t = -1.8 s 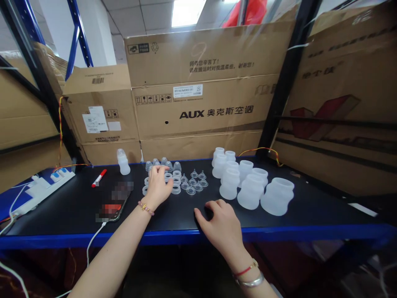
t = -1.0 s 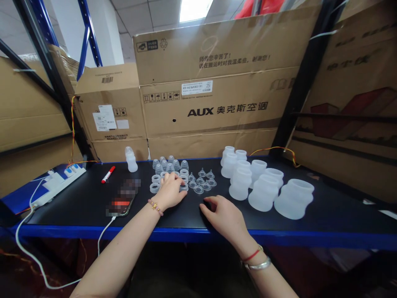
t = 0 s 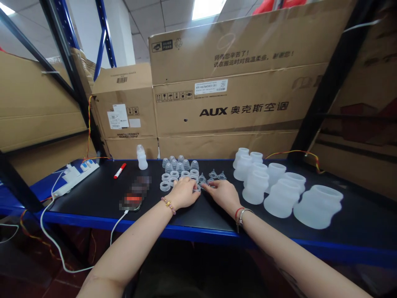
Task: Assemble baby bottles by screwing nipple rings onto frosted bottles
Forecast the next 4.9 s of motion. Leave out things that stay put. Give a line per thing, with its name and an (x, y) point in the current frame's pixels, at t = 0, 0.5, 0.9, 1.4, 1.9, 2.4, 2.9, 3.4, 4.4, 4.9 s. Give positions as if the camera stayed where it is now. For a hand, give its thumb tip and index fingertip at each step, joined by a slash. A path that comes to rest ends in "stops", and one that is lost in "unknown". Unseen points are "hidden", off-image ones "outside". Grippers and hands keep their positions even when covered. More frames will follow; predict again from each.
translucent screw ring: (197, 189) (194, 180) hidden hidden hidden (192, 184) stops
clear silicone nipple: (204, 187) (198, 185) hidden hidden hidden (193, 186) (195, 188) (195, 186) stops
left hand: (199, 192)/(197, 191) (197, 180)/(195, 179) (203, 183)/(202, 182) (197, 182)/(196, 180) (196, 180)/(191, 181) (198, 187)/(191, 189) (198, 184)/(196, 187) (197, 193)/(201, 187) (190, 182)/(194, 173) (192, 181)/(196, 174)
right hand: (203, 185)/(206, 187) (199, 185)/(200, 189) (192, 190)/(191, 192) (189, 187)/(194, 184) (190, 185)/(191, 187) (192, 191)/(192, 193) (191, 191)/(193, 193) (193, 185)/(197, 192) (195, 176)/(199, 194) (195, 176)/(196, 190)

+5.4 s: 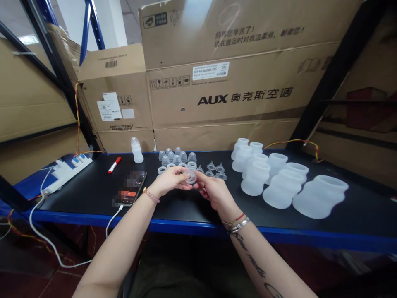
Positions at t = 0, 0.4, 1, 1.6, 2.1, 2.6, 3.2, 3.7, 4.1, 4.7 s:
right hand: (193, 170)/(197, 183) (189, 173)/(195, 184) (193, 177)/(192, 182) (191, 176)/(191, 182) (190, 176)/(191, 179) stops

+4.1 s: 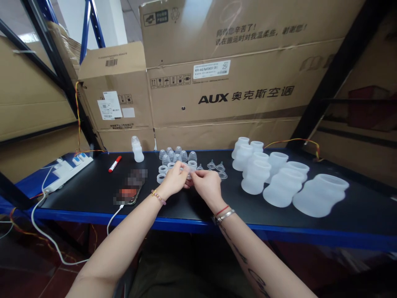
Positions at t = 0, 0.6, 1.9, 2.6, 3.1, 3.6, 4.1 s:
left hand: (190, 169)/(188, 170) (191, 170)/(191, 172) (191, 171)/(192, 169) (192, 171)/(191, 170) (189, 170)/(190, 171) (192, 177)/(194, 170) (189, 175)/(189, 168)

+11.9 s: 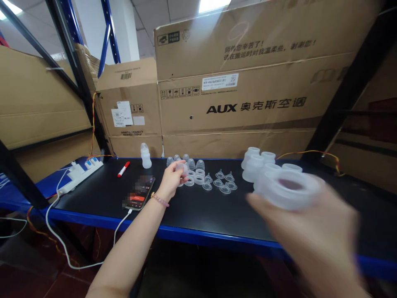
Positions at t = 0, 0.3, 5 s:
translucent screw ring: (181, 168) (183, 169) (196, 177)
clear silicone nipple: (181, 166) (183, 168) (197, 174)
left hand: (185, 171)/(186, 164) (184, 168)/(185, 161) (205, 179)/(197, 162)

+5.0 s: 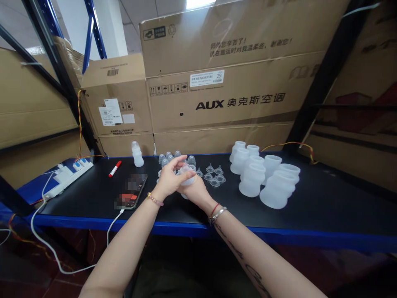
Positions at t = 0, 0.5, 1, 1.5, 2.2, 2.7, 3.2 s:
clear dome cap: (165, 163) (165, 163) (165, 161) (167, 148) (187, 168) stops
left hand: (194, 173)/(187, 157) (195, 174)/(193, 162) (166, 157)/(161, 151) (168, 146)/(166, 140) (191, 171)/(196, 159) (191, 172)/(193, 159) (189, 170)/(183, 151)

